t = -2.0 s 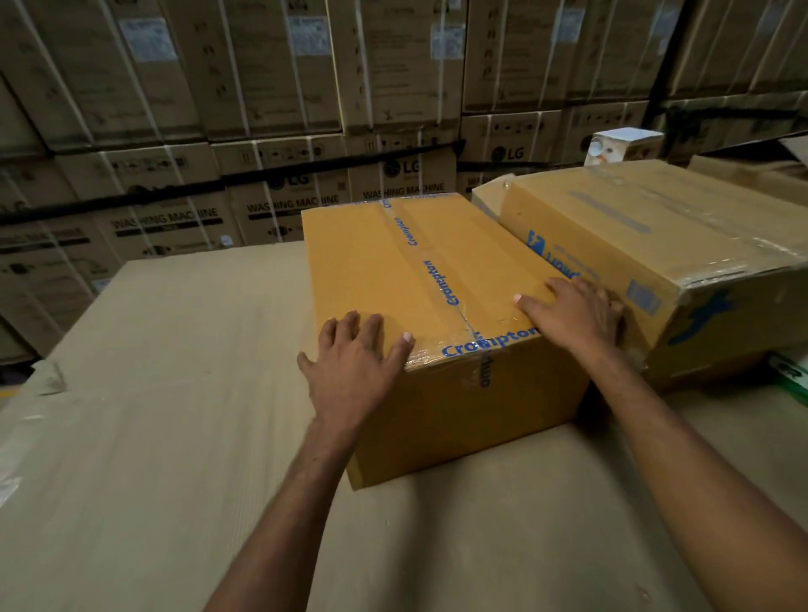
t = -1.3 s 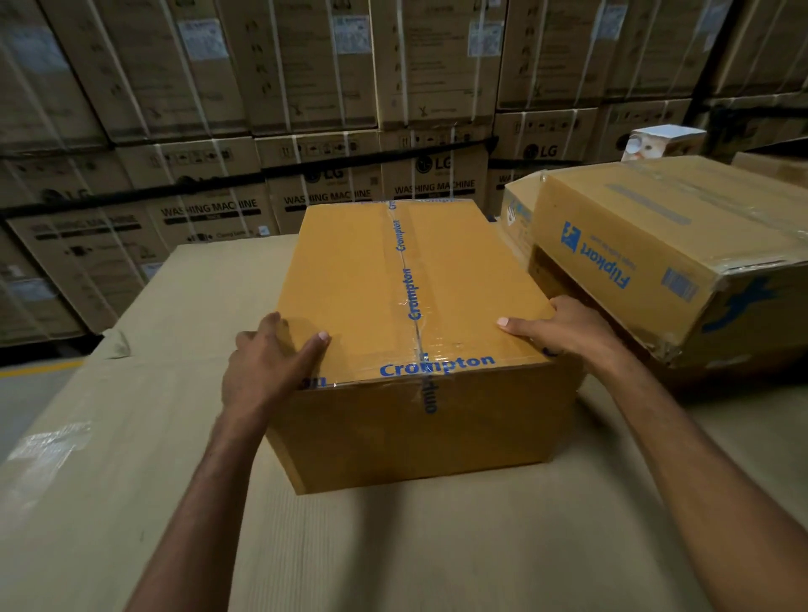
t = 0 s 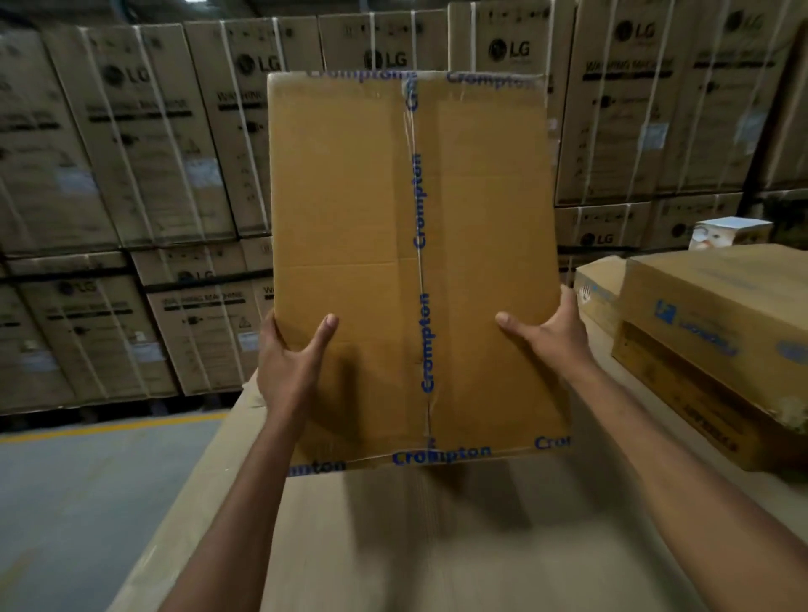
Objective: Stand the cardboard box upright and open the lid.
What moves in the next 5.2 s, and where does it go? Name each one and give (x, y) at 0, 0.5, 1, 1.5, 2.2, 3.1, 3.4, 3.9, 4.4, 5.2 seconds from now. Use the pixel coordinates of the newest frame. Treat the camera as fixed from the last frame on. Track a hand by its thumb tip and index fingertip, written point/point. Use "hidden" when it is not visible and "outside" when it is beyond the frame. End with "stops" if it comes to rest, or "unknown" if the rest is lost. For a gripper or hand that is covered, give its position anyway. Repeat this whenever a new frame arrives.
large yellow-brown cardboard box with Crompton tape: (419, 271) (400, 247) (379, 277) (341, 329) (330, 344) (326, 275) (322, 296) (336, 384) (346, 421) (293, 441)
left hand: (335, 317)/(285, 303) (211, 313)/(246, 320) (217, 340)/(251, 341) (195, 322)/(228, 323) (173, 172)/(186, 184) (168, 264)/(190, 256) (188, 365)/(196, 337) (217, 362)/(199, 352) (182, 409)/(175, 412) (163, 434)/(175, 396)
right hand: (494, 313)/(554, 285) (559, 272)/(522, 274) (507, 322)/(486, 325) (488, 334)/(452, 341) (429, 166)/(505, 208) (420, 263)/(475, 257) (420, 354)/(466, 331) (410, 360)/(469, 323) (484, 361)/(488, 355) (401, 413)/(398, 378)

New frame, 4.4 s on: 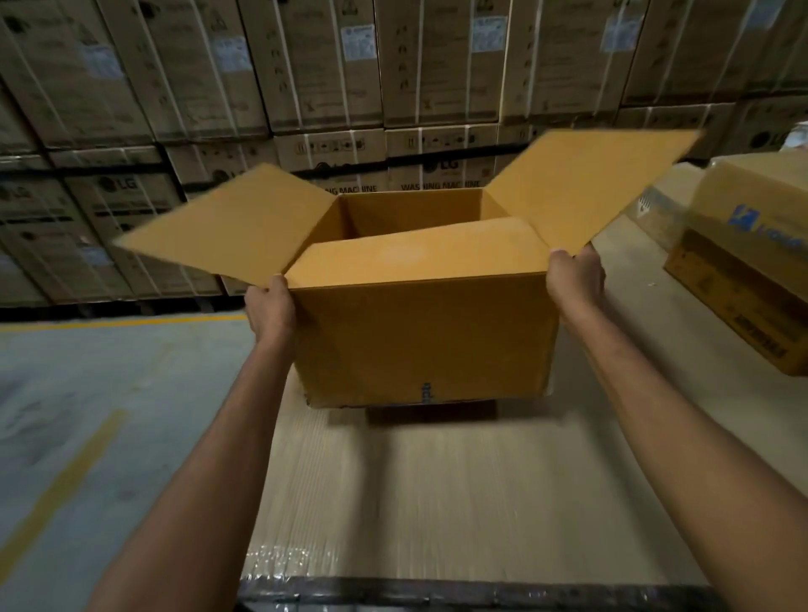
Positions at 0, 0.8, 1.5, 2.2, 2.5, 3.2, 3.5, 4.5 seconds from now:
large yellow-brown cardboard box with Crompton tape: (423, 297) (372, 313) (352, 314) (341, 314) (348, 317) (364, 310) (387, 308) (400, 300)
left hand: (275, 276)/(265, 281) (258, 298)/(265, 266) (269, 304)/(268, 283) (169, 295)/(142, 270) (191, 344)/(212, 355) (382, 261)/(388, 241) (486, 251)/(489, 225) (435, 161)/(414, 190)
right hand: (563, 246)/(564, 243) (472, 294)/(469, 263) (313, 297)/(340, 279) (252, 319)/(233, 285) (249, 319)/(242, 308) (396, 290)/(393, 245) (489, 268)/(494, 229) (529, 207)/(526, 215)

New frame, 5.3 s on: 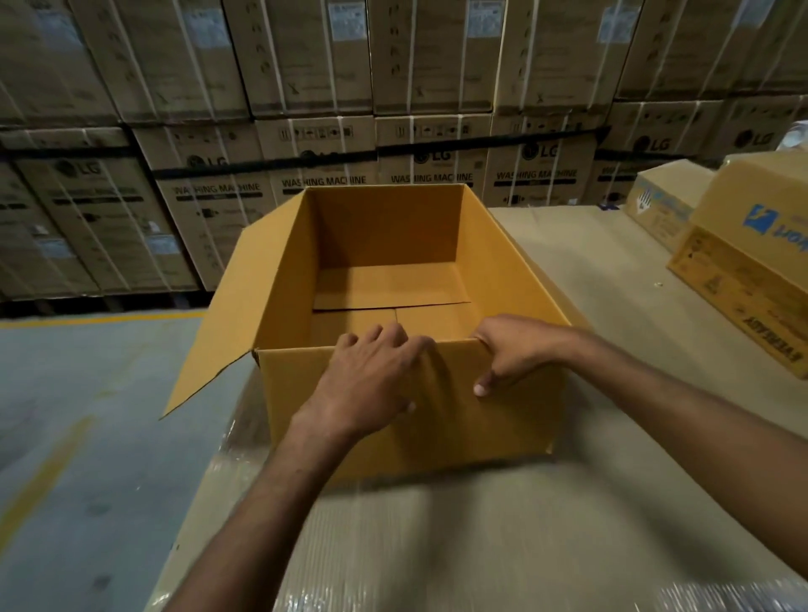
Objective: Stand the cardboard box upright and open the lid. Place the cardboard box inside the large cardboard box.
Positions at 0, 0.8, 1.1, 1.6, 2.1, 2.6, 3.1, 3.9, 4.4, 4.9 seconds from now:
large yellow-brown cardboard box with Crompton tape: (404, 331) (410, 367) (408, 347) (410, 350) (409, 358) (415, 387) (424, 382) (406, 309) stops
left hand: (420, 407)/(436, 340) (368, 203)/(362, 195) (361, 187)/(334, 172) (336, 180)/(312, 161) (342, 204)/(335, 192) (296, 263)/(302, 229) (286, 288)/(292, 254) (652, 337)/(626, 300) outside outside
right hand: (474, 396)/(476, 368) (429, 215)/(432, 207) (438, 176)/(459, 196) (462, 181)/(473, 171) (447, 192)/(458, 204) (501, 262)/(503, 252) (534, 305)/(522, 292) (684, 331)/(677, 326) outside outside

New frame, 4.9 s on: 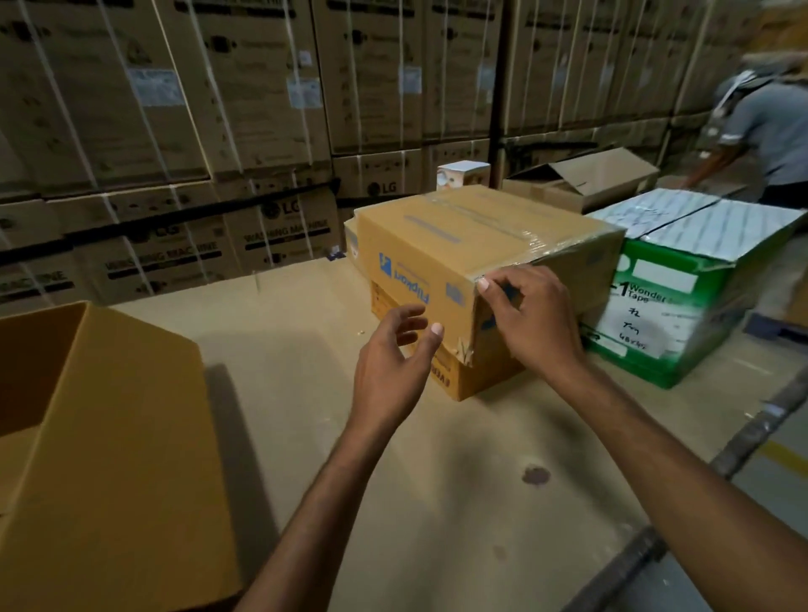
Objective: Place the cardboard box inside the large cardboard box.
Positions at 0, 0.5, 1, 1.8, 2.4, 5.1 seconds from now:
brown Flipkart cardboard box: (486, 259) (515, 254) (508, 258) (482, 264) (404, 181) hidden
left hand: (444, 317)/(429, 302) (484, 253)/(440, 246) (451, 260)/(427, 256) (423, 273)/(373, 282) (340, 285)/(265, 246) unknown
right hand: (492, 277)/(491, 284) (560, 221)/(573, 210) (557, 215)/(587, 224) (541, 228)/(568, 244) (513, 202)/(537, 215) unknown

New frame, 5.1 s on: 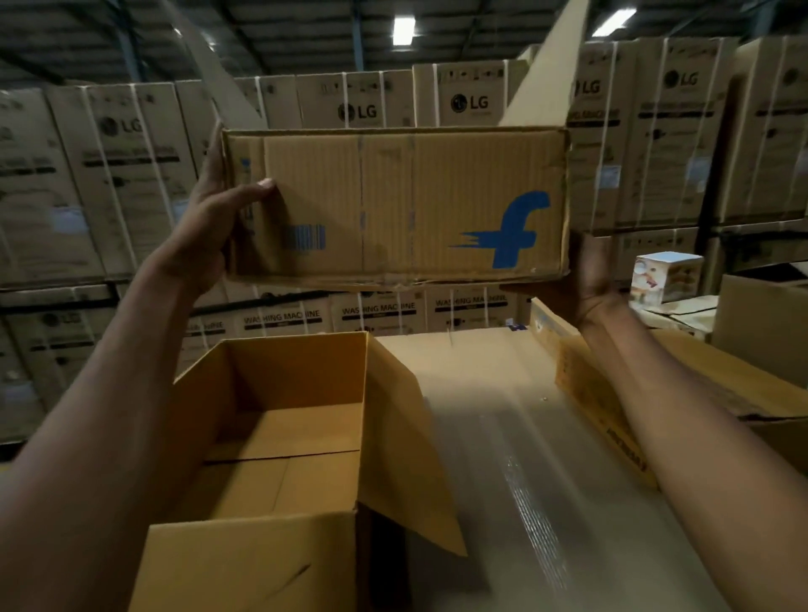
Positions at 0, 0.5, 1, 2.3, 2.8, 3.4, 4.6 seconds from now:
brown Flipkart cardboard box: hidden hidden (240, 340) (246, 430) (238, 435) (184, 445) (237, 435)

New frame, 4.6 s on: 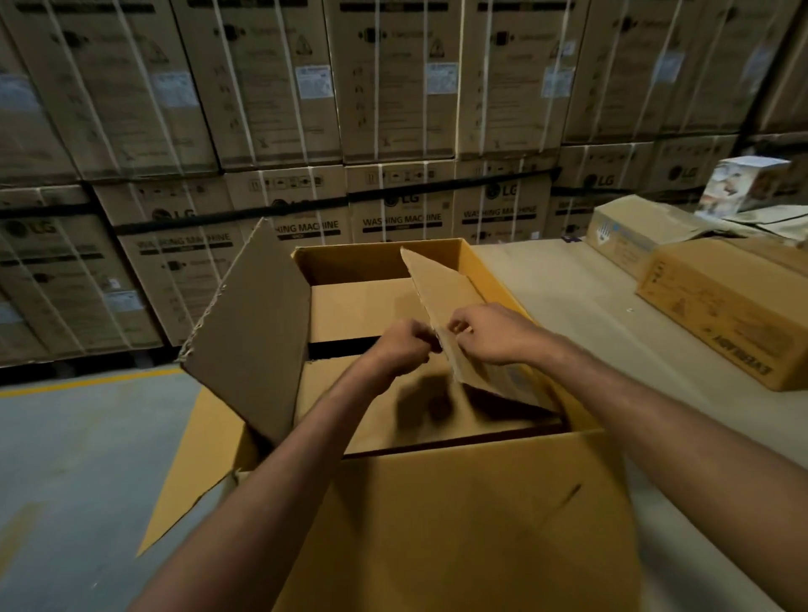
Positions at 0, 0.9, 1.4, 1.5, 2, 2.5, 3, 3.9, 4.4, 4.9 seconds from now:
brown Flipkart cardboard box: (404, 353) (405, 349) (402, 349) (402, 351) (395, 374) (397, 376) (396, 363) (389, 364) (393, 371) (396, 382)
left hand: (424, 351)/(443, 350) (459, 350)/(450, 337) (377, 310)/(371, 315) (376, 300)/(363, 314) (320, 455)/(340, 413) (381, 362)/(367, 348) (357, 304)/(357, 296) (316, 267)/(321, 226) (335, 295)/(336, 252) (344, 337)/(338, 302)
right hand: (453, 336)/(446, 333) (502, 320)/(491, 307) (445, 295)/(462, 319) (452, 289)/(464, 314) (481, 432)/(453, 426) (415, 381)/(404, 348) (397, 318)/(393, 298) (418, 250)/(444, 221) (431, 263)/(444, 235) (421, 310)/(426, 276)

